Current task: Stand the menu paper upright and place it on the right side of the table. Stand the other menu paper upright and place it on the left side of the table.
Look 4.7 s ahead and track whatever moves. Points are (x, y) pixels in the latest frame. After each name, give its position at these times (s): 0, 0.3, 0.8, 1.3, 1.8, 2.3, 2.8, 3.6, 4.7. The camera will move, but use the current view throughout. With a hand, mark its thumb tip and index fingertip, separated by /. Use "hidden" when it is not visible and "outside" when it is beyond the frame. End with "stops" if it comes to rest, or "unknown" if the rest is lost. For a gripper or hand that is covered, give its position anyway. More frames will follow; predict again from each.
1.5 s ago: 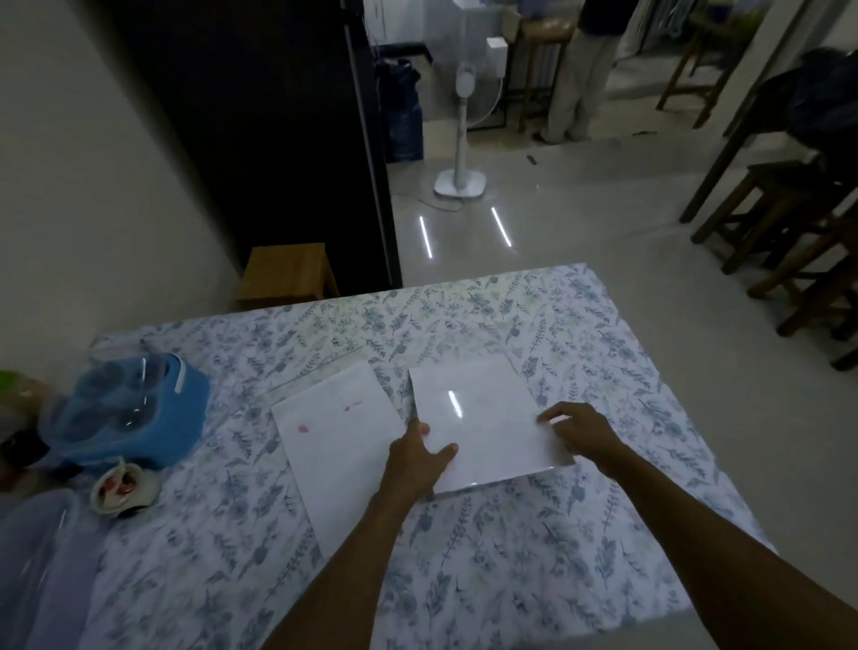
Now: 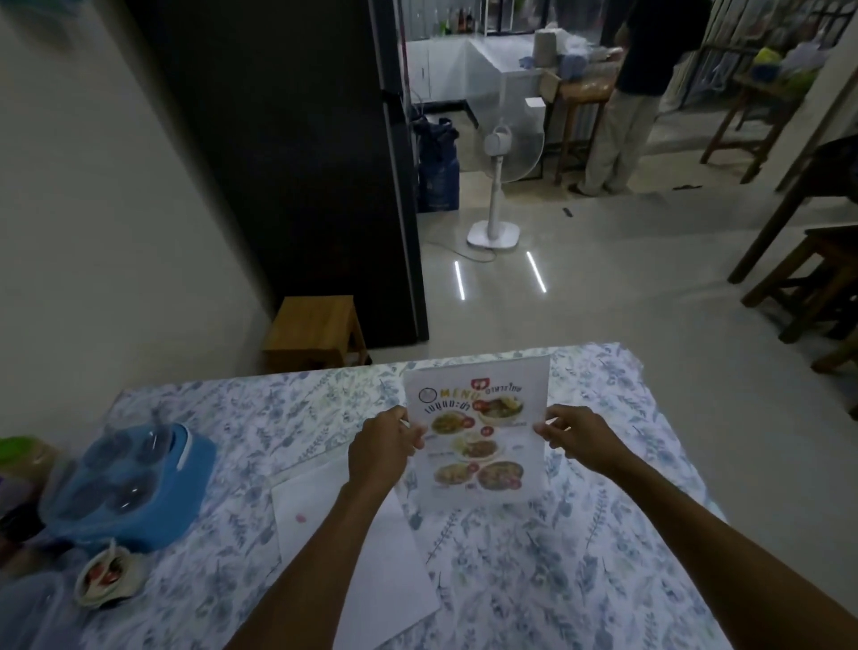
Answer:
Thai food menu stand: (477, 434) (488, 422) (501, 413) stops
Chinese food menu stand: (359, 547) (359, 547) (359, 547) (359, 547) (359, 547) (359, 547) (359, 547) (323, 567) (303, 499)
left hand: (416, 423)/(414, 435) (437, 411)/(425, 421) (451, 402)/(443, 410) (447, 410)/(426, 395) (369, 500)/(353, 481) (266, 610)/(254, 593) (302, 604)/(282, 595) (216, 598)/(205, 604) (209, 474)/(207, 493)
right hand: (537, 425)/(537, 427) (545, 404)/(545, 406) (560, 403)/(556, 400) (567, 403)/(569, 396) (491, 491)/(496, 484) (379, 591)/(399, 560) (392, 582)/(412, 559) (408, 612)/(381, 591) (371, 473)/(383, 483)

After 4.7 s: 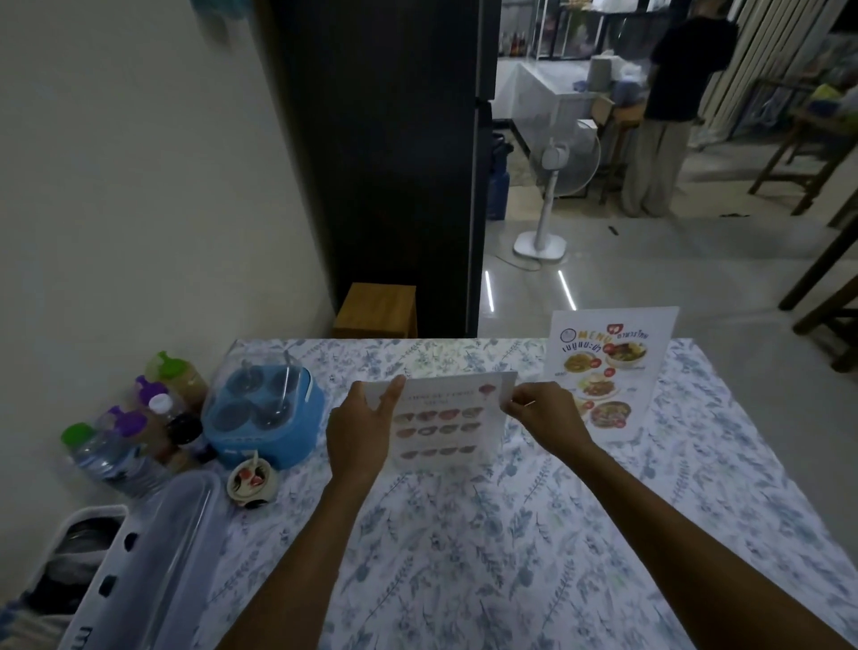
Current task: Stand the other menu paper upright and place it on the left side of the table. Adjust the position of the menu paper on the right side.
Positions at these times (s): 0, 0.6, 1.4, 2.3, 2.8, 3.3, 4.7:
Thai food menu stand: (605, 377) (605, 377) (605, 377) (605, 377) (605, 377) (595, 377) (691, 312)
Chinese food menu stand: (437, 423) (435, 401) (428, 399) stops
left hand: (399, 375)/(380, 398) (398, 349)/(381, 364) (405, 375)/(371, 362) (556, 435)/(520, 409) (570, 394)/(536, 379) (570, 400)/(539, 391) (660, 329)/(637, 331)
right hand: (506, 402)/(513, 413) (490, 370)/(494, 373) (503, 386)/(517, 370) (653, 450)/(669, 443) (673, 413)/(686, 408) (636, 404)/(643, 389) (727, 337)/(730, 334)

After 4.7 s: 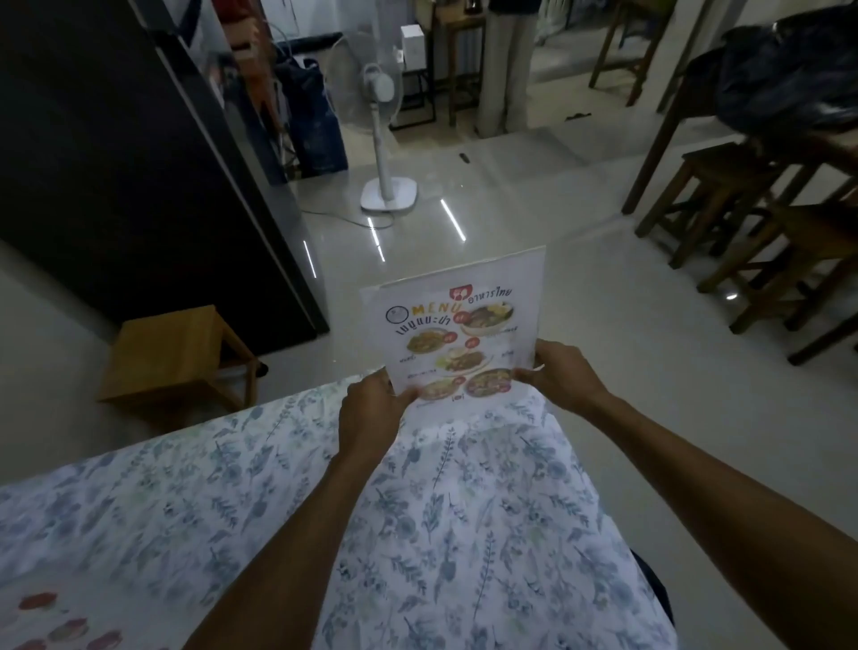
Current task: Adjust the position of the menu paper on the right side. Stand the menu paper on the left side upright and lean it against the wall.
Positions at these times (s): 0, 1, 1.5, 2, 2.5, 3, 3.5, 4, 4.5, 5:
Thai food menu stand: (460, 343) (448, 312) stops
left hand: (421, 383)/(401, 384) (419, 343)/(401, 342) (417, 345)/(399, 350) (417, 344)/(398, 344) (418, 349)/(397, 358) (411, 349)/(392, 352) (396, 402)/(377, 400) outside outside outside
right hand: (505, 372)/(515, 356) (490, 333)/(505, 319) (491, 335)/(506, 319) (489, 335)/(505, 317) (490, 331)/(507, 331) (500, 333)/(520, 321) (497, 376)/(515, 355) (339, 606)/(365, 559) outside outside/(191, 601)

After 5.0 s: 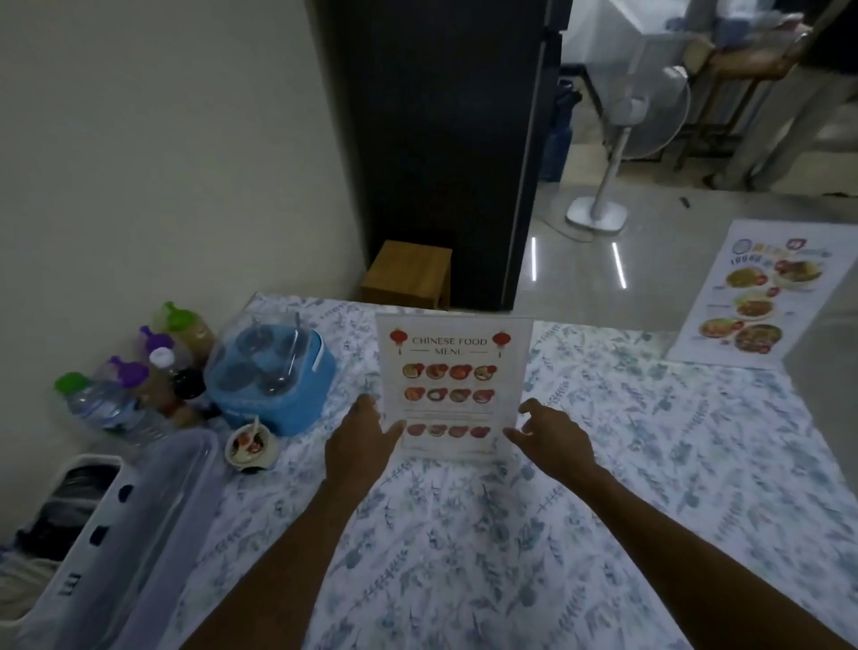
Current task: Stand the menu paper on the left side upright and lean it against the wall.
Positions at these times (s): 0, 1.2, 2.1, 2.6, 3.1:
Chinese food menu stand: (449, 389) (378, 259) (276, 249) (273, 248) (269, 246)
left hand: (406, 416)/(379, 402) (339, 273)/(325, 268) (247, 264)/(234, 260) (241, 259)/(235, 262) (247, 266)/(235, 263)
right hand: (504, 425)/(522, 406) (420, 301)/(425, 295) (312, 274)/(318, 274) stops

